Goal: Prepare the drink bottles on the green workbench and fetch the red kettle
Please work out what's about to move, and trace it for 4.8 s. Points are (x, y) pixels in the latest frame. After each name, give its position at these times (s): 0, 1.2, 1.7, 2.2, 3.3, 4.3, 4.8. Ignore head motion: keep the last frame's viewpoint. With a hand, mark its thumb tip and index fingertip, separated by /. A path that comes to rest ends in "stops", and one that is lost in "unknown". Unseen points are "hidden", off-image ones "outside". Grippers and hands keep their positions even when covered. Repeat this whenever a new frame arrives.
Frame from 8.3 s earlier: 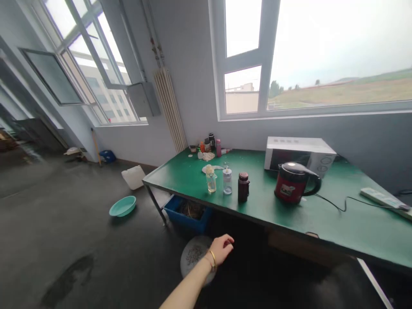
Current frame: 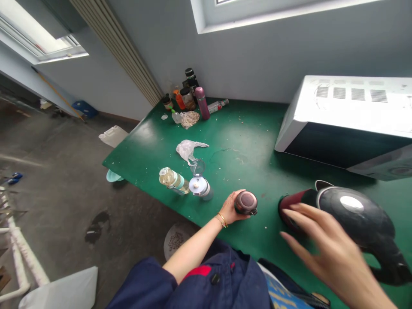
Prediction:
dark brown thermos: (245, 203) (249, 206) (252, 209) (248, 203) stops
clear bluish plastic bottle: (204, 191) (204, 191) (204, 191) (204, 191) (203, 193) (216, 195) (215, 195)
light blue flip-top bottle lid: (198, 184) (198, 184) (198, 184) (198, 184) (209, 190) stops
left hand: (251, 219)/(245, 192) (258, 224)/(253, 197) (259, 220)/(254, 198) (222, 219)/(220, 215) (215, 196)/(211, 186) (221, 201)/(214, 185) (220, 200)/(214, 184)
right hand: (279, 228)/(263, 208) (256, 208)/(249, 187) unknown

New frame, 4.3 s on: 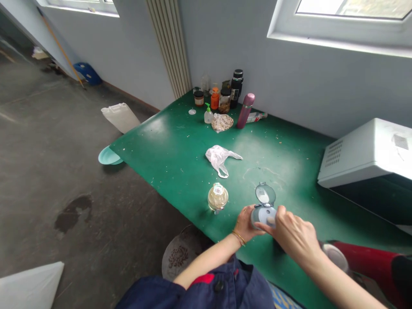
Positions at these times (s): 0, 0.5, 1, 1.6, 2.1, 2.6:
left hand: (268, 231)/(259, 208) (268, 230)/(259, 208) (264, 220)/(259, 207) (265, 230)/(257, 207) (267, 231)/(259, 208) unknown
right hand: (265, 220)/(278, 220) (277, 227)/(266, 200) (271, 222)/(256, 214) (261, 222)/(267, 207) (272, 227)/(261, 213) (285, 223)/(267, 205)

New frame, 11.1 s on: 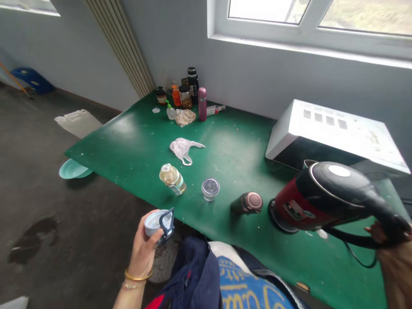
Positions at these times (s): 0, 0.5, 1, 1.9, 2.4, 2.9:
light blue flip-top bottle lid: (158, 224) (173, 227) (214, 220) (215, 189) (218, 186) (217, 184)
left hand: (162, 226)/(157, 213) (179, 230)/(169, 215) (224, 234)/(208, 207) (221, 202)/(216, 184) (222, 201)/(215, 184) (225, 198)/(217, 181)

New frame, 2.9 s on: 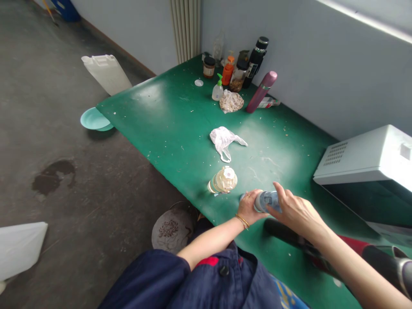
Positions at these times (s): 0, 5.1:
left hand: (271, 215)/(264, 192) (226, 187)/(237, 180)
right hand: (270, 204)/(276, 184) (215, 190)/(217, 176)

